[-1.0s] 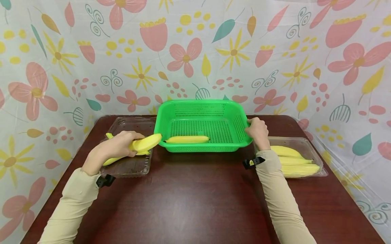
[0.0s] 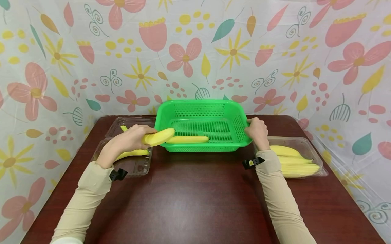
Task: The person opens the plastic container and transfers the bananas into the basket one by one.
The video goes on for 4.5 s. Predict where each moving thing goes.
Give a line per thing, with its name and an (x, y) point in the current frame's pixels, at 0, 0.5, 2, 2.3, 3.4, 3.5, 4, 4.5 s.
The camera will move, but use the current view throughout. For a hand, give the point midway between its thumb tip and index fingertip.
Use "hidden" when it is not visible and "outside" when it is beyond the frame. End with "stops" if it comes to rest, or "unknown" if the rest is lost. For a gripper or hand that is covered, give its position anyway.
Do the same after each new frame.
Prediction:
yellow banana: (150, 139) (155, 136) (175, 132) (177, 132) (185, 136) (185, 136) (188, 134) (195, 127)
left hand: (159, 140) (164, 137) (183, 133) (186, 133) (191, 137) (191, 137) (187, 135) (172, 135)

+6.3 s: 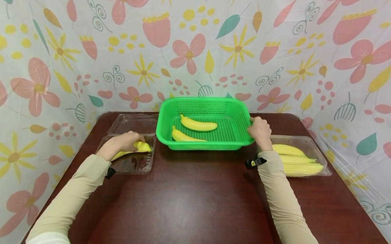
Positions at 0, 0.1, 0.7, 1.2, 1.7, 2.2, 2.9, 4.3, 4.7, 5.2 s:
yellow banana: (129, 150) (129, 150) (131, 151) (131, 151) (131, 149) (132, 147) (135, 141) (151, 128) (158, 126) (167, 127)
left hand: (147, 147) (147, 147) (146, 150) (146, 151) (146, 150) (146, 147) (146, 142) (161, 129) (168, 127) (175, 126)

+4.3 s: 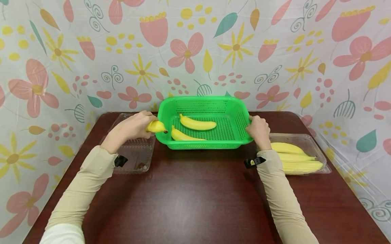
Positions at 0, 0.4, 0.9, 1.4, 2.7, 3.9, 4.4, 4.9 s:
yellow banana: (149, 127) (157, 126) (165, 126) (171, 126) (190, 128) (200, 131) (197, 128) (197, 128)
left hand: (160, 129) (167, 126) (174, 126) (179, 126) (198, 129) (204, 132) (209, 136) (215, 140)

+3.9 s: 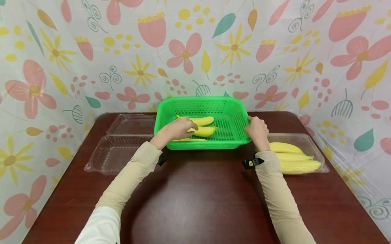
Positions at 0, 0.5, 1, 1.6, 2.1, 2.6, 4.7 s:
left hand: (202, 133) (208, 136) (214, 140) (221, 145) (232, 153) (245, 162) (275, 171)
right hand: (256, 120) (256, 120) (258, 120) (266, 124) (274, 131) (284, 140) (332, 162)

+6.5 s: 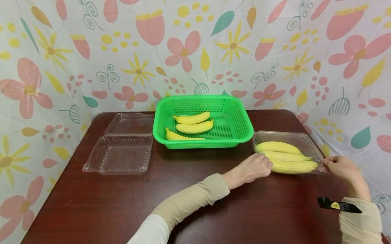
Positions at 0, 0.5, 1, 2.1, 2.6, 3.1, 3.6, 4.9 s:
clear plastic clamshell container: (288, 152) (289, 151) (290, 149) (287, 144) stops
left hand: (271, 163) (271, 152) (276, 141) (266, 138) (257, 142) (239, 134) (215, 121) (161, 124)

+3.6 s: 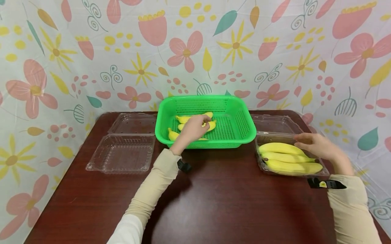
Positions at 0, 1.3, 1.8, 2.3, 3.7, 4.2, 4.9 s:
yellow banana: (287, 157) (286, 157) (285, 157) (285, 157) (289, 141) (284, 137) (276, 131)
left hand: (217, 122) (163, 124) stops
right hand: (299, 140) (304, 159) (305, 159) (314, 154) (325, 141) unknown

